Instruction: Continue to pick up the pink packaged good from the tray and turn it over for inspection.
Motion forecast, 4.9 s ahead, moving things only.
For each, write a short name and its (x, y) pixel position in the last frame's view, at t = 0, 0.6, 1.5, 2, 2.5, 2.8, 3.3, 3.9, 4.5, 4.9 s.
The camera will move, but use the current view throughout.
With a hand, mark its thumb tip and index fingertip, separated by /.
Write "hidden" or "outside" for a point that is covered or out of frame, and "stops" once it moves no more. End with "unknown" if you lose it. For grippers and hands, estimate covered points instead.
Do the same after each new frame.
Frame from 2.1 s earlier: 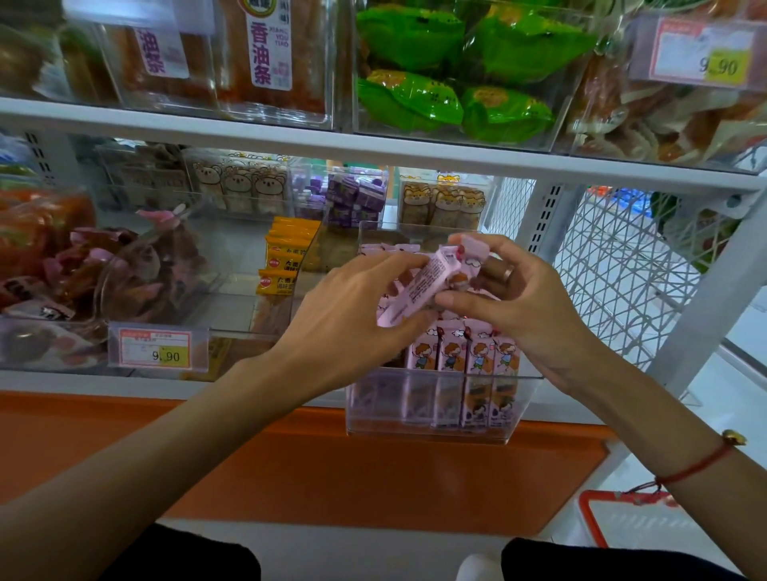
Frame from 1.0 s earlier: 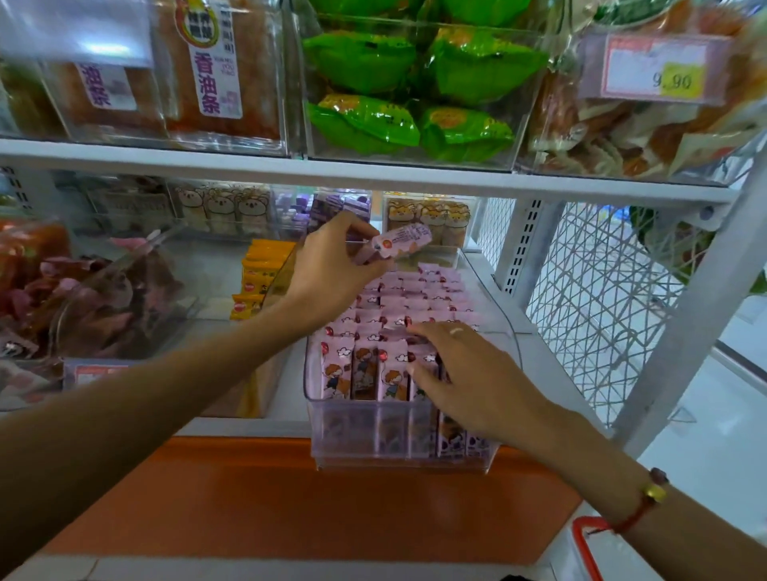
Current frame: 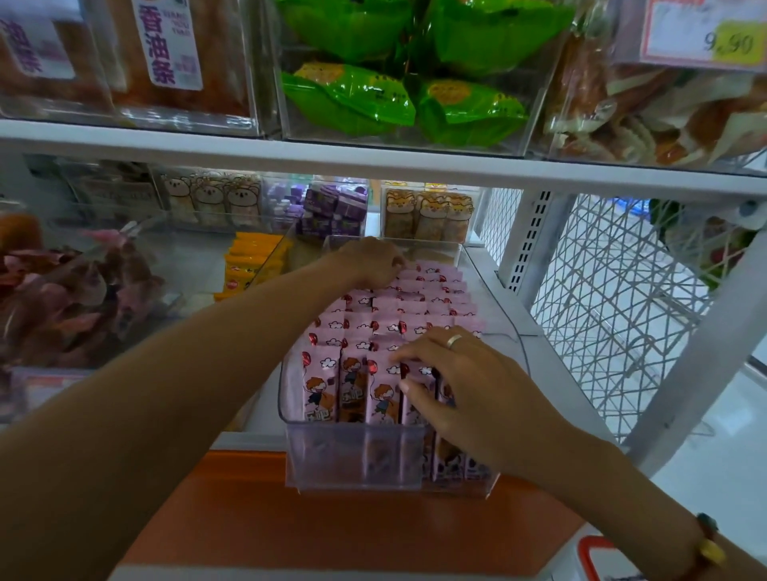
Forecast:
pink snack packet: hidden (396, 244) (404, 308) (400, 312) (417, 320) (417, 321) (380, 309) (413, 289) (402, 244) (395, 275)
left hand: (403, 264)/(401, 266) (384, 201)/(387, 216) (397, 339)/(384, 284) (404, 334)/(400, 292) (409, 330)/(419, 305) (404, 325)/(416, 306) (376, 342)/(389, 288) (389, 304)/(370, 245) (378, 297)/(375, 263) (397, 320)/(375, 252)
right hand: (396, 379)/(379, 350) (403, 380)/(381, 348) (390, 315)/(387, 306) (413, 302)/(409, 281) (416, 291)/(417, 269) (415, 289)/(420, 264) (377, 334)/(383, 274) (449, 295)/(432, 284) (414, 326)/(413, 279) (428, 335)/(422, 298)

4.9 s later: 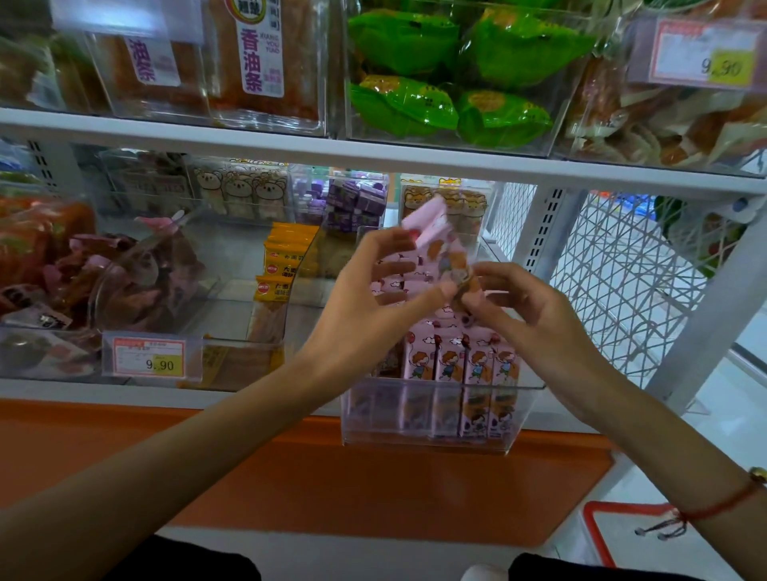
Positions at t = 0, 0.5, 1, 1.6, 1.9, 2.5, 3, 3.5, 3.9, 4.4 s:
pink snack packet: (442, 253) (415, 242) (429, 242) hidden hidden hidden hidden hidden hidden hidden
pink snack packet: hidden hidden hidden hidden hidden (408, 255) (426, 303) (439, 290) (433, 276) (432, 270)
left hand: (449, 286)/(425, 234) (420, 231)/(408, 211) (441, 251)/(436, 219) (438, 256)/(436, 250) (446, 265)/(436, 260) (390, 197)/(391, 203) (405, 305)/(413, 264) (438, 302)/(436, 280) (436, 304)/(424, 262) (433, 302)/(432, 265)
right hand: (469, 302)/(460, 274) (463, 371)/(448, 343) (462, 367)/(443, 335) (459, 368)/(439, 333) (459, 366)/(440, 330) (453, 327)/(442, 301) (421, 290)/(419, 285) (448, 286)/(432, 284) (431, 296)/(447, 251) (450, 279)/(456, 240)

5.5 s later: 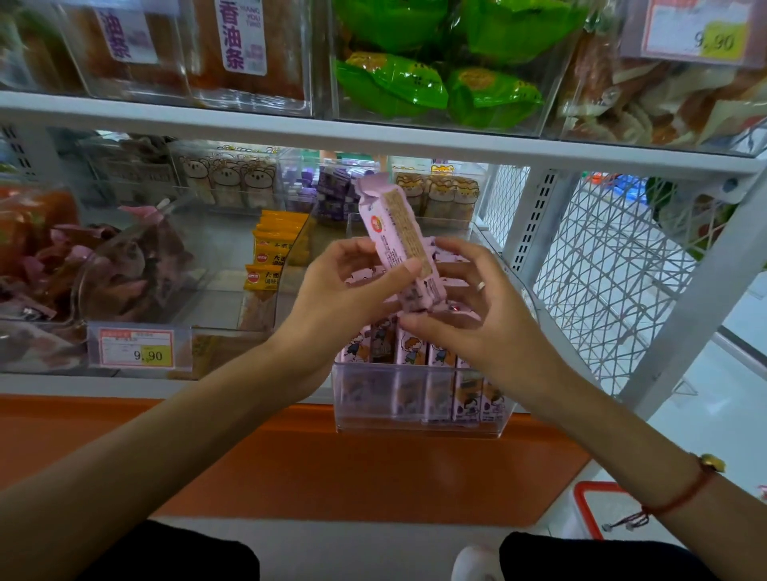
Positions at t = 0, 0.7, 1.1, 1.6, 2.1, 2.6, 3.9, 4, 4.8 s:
pink snack packet: (401, 244) (436, 264) (398, 219) (415, 233) hidden hidden hidden hidden hidden
left hand: (414, 266)/(395, 249) (420, 275)/(405, 245) (399, 236)/(372, 209) (423, 237)/(416, 212) (431, 263)/(423, 265) (430, 259)/(431, 260) (391, 242)/(399, 222) (407, 274)/(405, 240) (444, 311)/(434, 251)
right hand: (404, 318)/(428, 241) (488, 242)/(463, 254) (439, 306)/(455, 255) (419, 336)/(417, 297) (421, 337)/(416, 299) (433, 340)/(424, 293) (416, 285)/(410, 271) (424, 288)/(415, 283) (446, 271)/(456, 251)

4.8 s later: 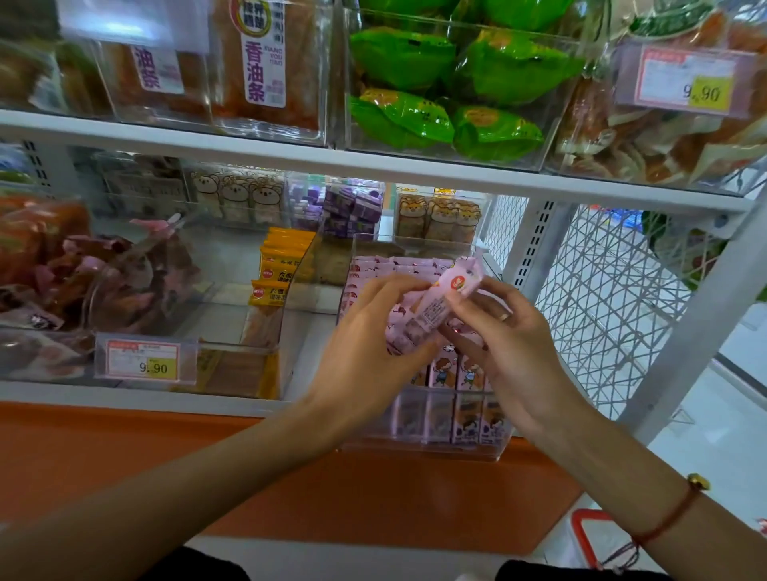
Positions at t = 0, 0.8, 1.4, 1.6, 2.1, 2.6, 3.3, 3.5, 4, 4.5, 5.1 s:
pink snack packet: (437, 304) (434, 304) (448, 302) (447, 301) (442, 286) (411, 297) (427, 264) (432, 273) hidden hidden hidden
pink snack packet: hidden hidden hidden hidden hidden hidden hidden hidden hidden (427, 262) (425, 315)
left hand: (446, 335)/(438, 276) (434, 328)/(435, 285) (443, 310)/(414, 260) (448, 312)/(431, 289) (440, 334)/(427, 281) (409, 294)/(401, 269) (432, 267)/(433, 240) (437, 269)/(432, 247) (443, 278)/(438, 279) (418, 219)/(420, 221) (389, 271)/(396, 242)
right hand: (449, 296)/(458, 276) (438, 316)/(435, 277) (475, 295)/(472, 297) (476, 295)/(466, 290) (463, 300)/(467, 245) (453, 316)/(438, 296) (439, 360)/(422, 324) (439, 360)/(423, 323) (445, 349)/(427, 324) (443, 353)/(429, 319) (422, 306)/(410, 299)

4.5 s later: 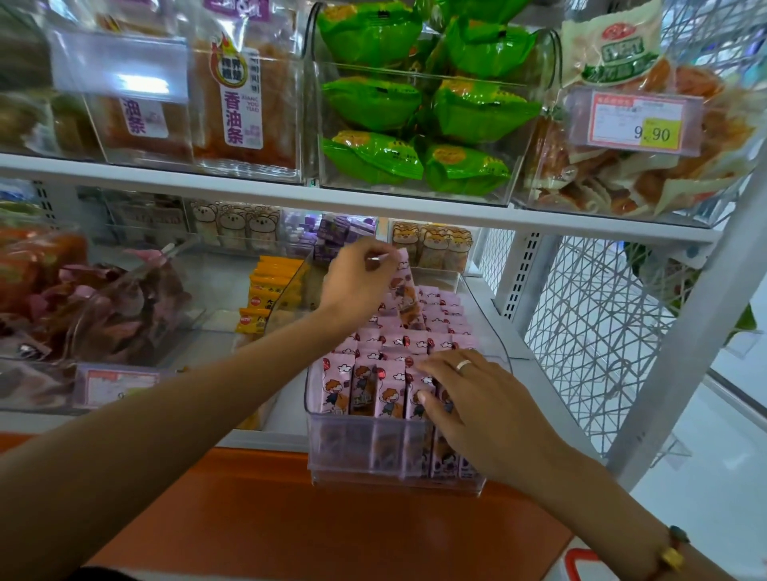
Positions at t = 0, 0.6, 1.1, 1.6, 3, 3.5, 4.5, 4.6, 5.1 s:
pink snack packet: (405, 291) (394, 346) (402, 337) (399, 322) (397, 333) (403, 329) (386, 277) (394, 289) (382, 279)
left hand: (395, 250)/(399, 251) (353, 304)/(364, 275) (395, 359)/(398, 317) (401, 349)/(390, 304) (389, 359)/(393, 318) (370, 357)/(389, 308) (380, 280)/(372, 255) (396, 290)/(392, 270) (382, 271)/(374, 278)
right hand: (416, 384)/(405, 348) (388, 338)/(380, 330) (411, 331)/(409, 336) (404, 338)/(398, 312) (400, 365)/(408, 312) (396, 348)/(407, 293) (394, 392)/(391, 347) (396, 388)/(394, 346) (404, 337)/(405, 313)

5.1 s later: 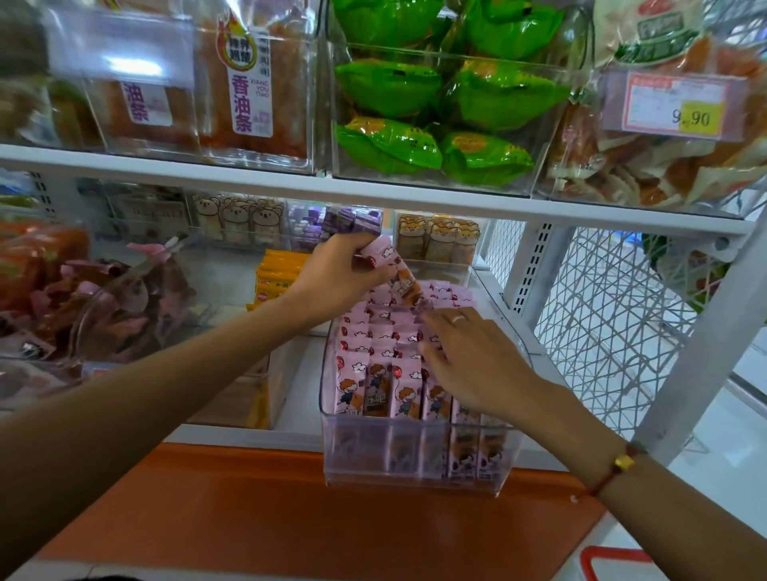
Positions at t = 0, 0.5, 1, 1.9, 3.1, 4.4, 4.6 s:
pink snack packet: (397, 274) (416, 292) hidden hidden hidden hidden hidden
pink snack packet: hidden hidden hidden (395, 279) (433, 330) (420, 317) (423, 327)
left hand: (396, 266)/(389, 273) (422, 287)/(408, 289) (429, 320)/(413, 340) (372, 235)/(375, 240) (429, 348)/(431, 301) (421, 334)/(428, 282) (443, 342)/(437, 285)
right hand: (420, 334)/(418, 309) (420, 348)/(412, 325) (439, 384)/(424, 344) (442, 384)/(424, 348) (438, 317)/(435, 305) (445, 305)/(441, 295) (456, 310)/(444, 314)

